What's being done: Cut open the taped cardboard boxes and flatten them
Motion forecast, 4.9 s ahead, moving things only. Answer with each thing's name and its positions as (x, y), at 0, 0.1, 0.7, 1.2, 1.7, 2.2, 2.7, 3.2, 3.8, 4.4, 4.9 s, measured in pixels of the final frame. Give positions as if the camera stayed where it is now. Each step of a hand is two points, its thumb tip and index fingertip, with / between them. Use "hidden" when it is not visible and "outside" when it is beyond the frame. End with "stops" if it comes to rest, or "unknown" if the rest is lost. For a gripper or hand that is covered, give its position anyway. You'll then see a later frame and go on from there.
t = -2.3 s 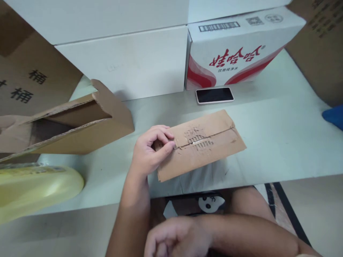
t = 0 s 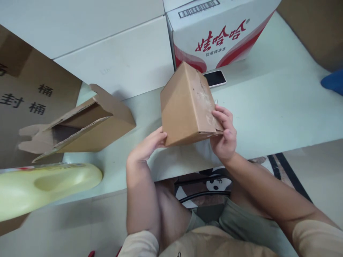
small taped brown cardboard box: (189, 106) (189, 110) (178, 119) stops
white utility knife: hidden hidden (215, 114) (213, 118) (209, 111) (221, 106) (189, 134) (189, 135) (183, 139) (186, 140) (188, 139)
left hand: (169, 135)/(173, 134) (173, 142)/(176, 139) (170, 125)/(171, 115) stops

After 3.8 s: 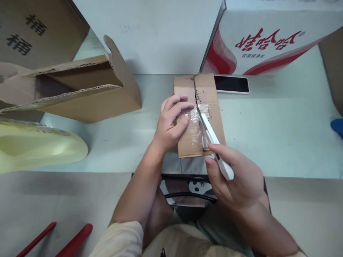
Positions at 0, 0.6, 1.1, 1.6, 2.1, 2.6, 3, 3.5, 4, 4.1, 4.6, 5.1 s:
white utility knife: (213, 140) (219, 143) (219, 142) (223, 145) (233, 159) (236, 160) (236, 154) (237, 160) (242, 160) (246, 159) (257, 163) (259, 167)
right hand: (207, 157)/(201, 148) (213, 156)/(208, 147) (218, 156)/(212, 150) (222, 155)/(216, 153) (225, 166)/(221, 162) (227, 170)/(224, 165) (221, 166)/(224, 152) (219, 151)/(212, 143) (222, 152)/(225, 152) (228, 152)/(223, 150) (244, 163)/(231, 141) (236, 160)/(230, 144)

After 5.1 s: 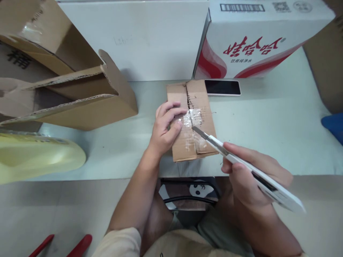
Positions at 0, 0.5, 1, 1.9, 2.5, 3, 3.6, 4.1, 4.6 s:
small taped brown cardboard box: (191, 120) (191, 120) (192, 120) (192, 120) (192, 121) (192, 120) (192, 122) (192, 122) (199, 120)
white utility knife: (245, 167) (251, 169) (244, 172) (241, 172) (250, 185) (253, 157) (256, 137) (226, 127) (228, 150)
left hand: (182, 122)/(187, 113) (182, 122)/(187, 113) (182, 122)/(188, 113) (183, 123)/(187, 113) (183, 122)/(187, 114) (182, 122)/(187, 113) (180, 122)/(186, 113) (180, 122)/(186, 113) (203, 162)/(207, 115)
right hand: (226, 161)/(220, 146) (223, 154)/(217, 149) (218, 153)/(211, 151) (219, 155)/(209, 155) (222, 168)/(214, 169) unknown

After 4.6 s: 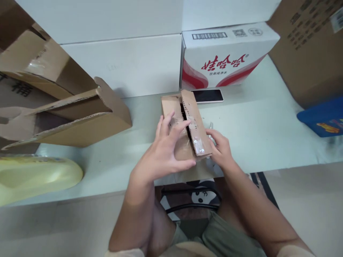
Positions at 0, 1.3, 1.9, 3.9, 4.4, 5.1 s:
small taped brown cardboard box: (186, 127) (181, 104) (195, 113) (190, 126) (186, 136) (168, 109)
left hand: (193, 166)/(190, 123) (153, 120)/(152, 118) (163, 125)/(160, 118) unknown
right hand: (205, 138)/(199, 134) (206, 139)/(200, 123) (197, 137)/(198, 130) (233, 130)/(225, 126) (235, 131)/(221, 129) (227, 125)/(223, 126)

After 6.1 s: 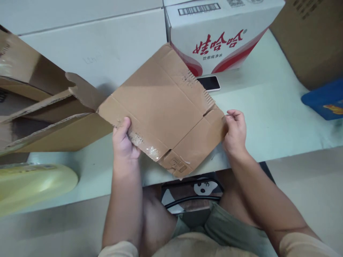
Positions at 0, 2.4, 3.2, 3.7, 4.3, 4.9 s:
small taped brown cardboard box: (163, 114) (294, 20) (266, 52) stops
open narrow cardboard box with notched flap: (59, 120) (59, 120) (59, 120) (121, 130) (176, 146) (172, 142)
left hand: (130, 116)/(130, 116) (140, 124)/(134, 137) outside/(36, 190) unknown
right hand: (226, 115)/(227, 115) (278, 63)/(283, 56) (101, 134)/(101, 132) (152, 129)/(157, 136) (208, 145)/(205, 140) (209, 153)/(207, 145)

